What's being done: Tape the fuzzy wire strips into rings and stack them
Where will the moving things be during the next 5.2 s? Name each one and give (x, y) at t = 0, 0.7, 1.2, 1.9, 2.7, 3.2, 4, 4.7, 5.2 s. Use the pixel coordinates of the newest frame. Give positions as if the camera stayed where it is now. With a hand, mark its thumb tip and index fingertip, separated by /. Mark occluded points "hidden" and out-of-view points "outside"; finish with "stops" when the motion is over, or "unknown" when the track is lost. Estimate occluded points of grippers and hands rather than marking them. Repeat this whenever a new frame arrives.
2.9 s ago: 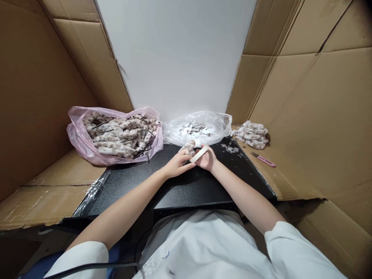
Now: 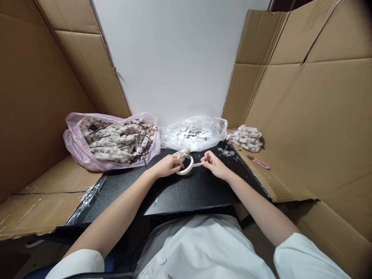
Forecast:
white tape roll: (186, 165) (185, 165) (188, 168) (188, 168) (179, 164) (176, 165) stops
fuzzy spotted wire strip: (184, 154) (185, 159) (187, 159) (187, 159) (176, 156) (183, 153) (187, 156) stops
strip of white tape: (198, 164) (203, 175) (198, 180) (196, 186) (203, 149) (207, 126) (199, 155) (189, 169) (189, 169)
left hand: (182, 168)/(182, 171) (185, 174)/(178, 175) (184, 176)/(182, 178) (191, 173)/(182, 176) (182, 171)/(174, 173) (182, 154)/(181, 151) (188, 155)/(182, 157) (185, 154)/(183, 160) (185, 158)/(184, 160)
right hand: (202, 163)/(207, 160) (215, 176)/(219, 176) (197, 175)/(203, 166) (193, 176)/(193, 178) (214, 155)/(218, 136) (188, 153)/(209, 128) (203, 145)/(201, 152) (186, 160)/(190, 166) (184, 160)/(193, 167)

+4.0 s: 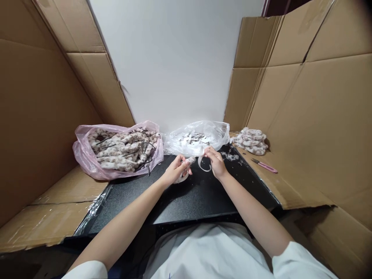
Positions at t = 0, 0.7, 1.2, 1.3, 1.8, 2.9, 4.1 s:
fuzzy spotted wire strip: (189, 162) (189, 163) (190, 162) (191, 162) (199, 169) (201, 168) (192, 178)
strip of white tape: (201, 160) (192, 175) (192, 175) (192, 175) (195, 181) (198, 161) (194, 166)
left hand: (190, 161)/(184, 163) (188, 160)/(186, 166) (188, 164)/(187, 166) (187, 163)/(186, 167) (194, 170)/(194, 169) (197, 169)/(198, 170) (196, 170)/(194, 168)
right hand: (205, 150)/(203, 158) (189, 166)/(193, 172) (187, 166)/(196, 172) (186, 167)/(197, 173) (196, 159)/(194, 164) (196, 163)/(200, 155) (195, 170)/(196, 163)

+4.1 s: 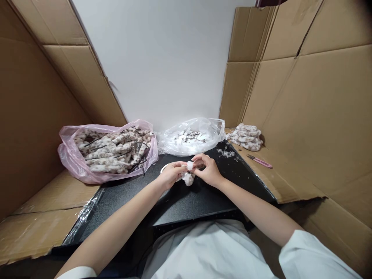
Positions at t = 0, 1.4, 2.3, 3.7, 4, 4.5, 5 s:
fuzzy spotted wire strip: (188, 177) (193, 163) (204, 179) (199, 175) (198, 177) (194, 175) (190, 181)
left hand: (191, 169)/(189, 167) (190, 164)/(188, 159) (195, 181)/(197, 183) (193, 172)/(193, 172) (194, 172)/(191, 174) (195, 170)/(192, 176) (192, 171)/(192, 175)
right hand: (190, 170)/(191, 162) (199, 178)/(193, 166) (194, 171)/(194, 164) (194, 167)/(197, 159) (192, 169)/(198, 159) stops

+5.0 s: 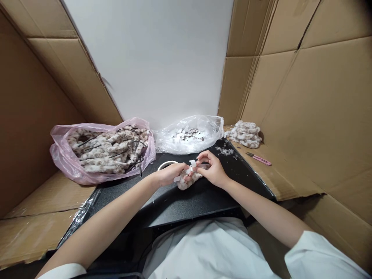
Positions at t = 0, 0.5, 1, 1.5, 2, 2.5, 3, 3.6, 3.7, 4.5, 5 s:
fuzzy spotted wire strip: (188, 181) (189, 182) (188, 180) (202, 171) (203, 178) (202, 177) (200, 175) (197, 173) (192, 170) (185, 176) (185, 175)
strip of white tape: (192, 165) (193, 167) (197, 169) (194, 178) (194, 174) (192, 168) (193, 166) (186, 177) (186, 176) (181, 179) (188, 172)
left hand: (191, 170)/(190, 174) (195, 168)/(188, 174) (196, 169)/(191, 179) (195, 173)/(191, 178) (193, 177)/(192, 176) (193, 178)/(194, 177) (194, 176)/(192, 175) (194, 172)/(188, 168) (194, 171)/(188, 165) (189, 170)/(189, 167) (193, 172)/(192, 171)
right hand: (193, 169)/(198, 160) (193, 171)/(200, 162) (199, 172)/(199, 173) (201, 158)/(200, 156) (195, 176)/(192, 174) (193, 173)/(194, 163) (191, 170)/(195, 161) (191, 171)/(195, 163) (191, 172)/(194, 163) (195, 172)/(189, 172) (197, 169)/(195, 171)

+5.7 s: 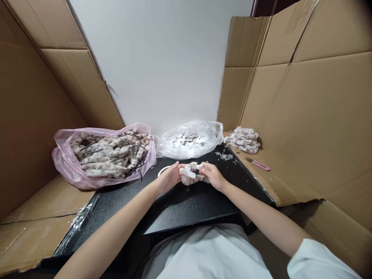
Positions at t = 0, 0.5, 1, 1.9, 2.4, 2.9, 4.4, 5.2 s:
fuzzy spotted wire strip: (192, 174) (192, 186) (193, 188) (194, 190) (194, 189) (194, 190) (194, 190) (241, 134)
left hand: (184, 165)/(191, 171) (187, 168)/(190, 177) (190, 171)/(185, 181) (190, 174)/(181, 184) (188, 174)/(178, 184) (189, 177)/(180, 185) (188, 173)/(182, 184) (188, 176)/(195, 179)
right hand: (198, 166)/(201, 174) (197, 166)/(199, 178) (195, 171)/(204, 179) (196, 174)/(206, 180) (196, 173)/(207, 179) (196, 175)/(207, 180) (194, 172)/(204, 179) (243, 136)/(243, 132)

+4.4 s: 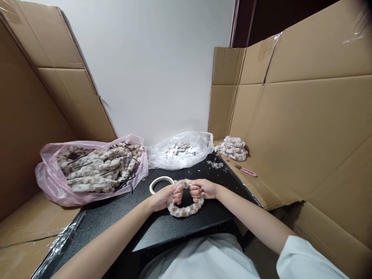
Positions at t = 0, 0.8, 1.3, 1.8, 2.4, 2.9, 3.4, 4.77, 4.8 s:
fuzzy spotted wire strip: (185, 199) (230, 143) (234, 140) stops
fuzzy spotted wire strip: hidden hidden hidden (102, 143) (124, 135) (159, 167) (165, 176) (174, 173) (174, 173)
left hand: (180, 183)/(174, 195) (180, 186)/(187, 189) (145, 172)/(149, 171) (99, 147)/(104, 153) (91, 88)/(102, 102) (166, 139)/(166, 147) (182, 151)/(175, 160) (175, 178)/(164, 187) (175, 178)/(164, 187)
right hand: (186, 183)/(196, 189) (232, 145)/(232, 141) (207, 156)/(204, 153) (200, 166)/(197, 166) (175, 168)/(172, 165) (176, 124)/(171, 132) (180, 129)/(170, 138) (198, 153)/(198, 155) (197, 159)/(197, 161)

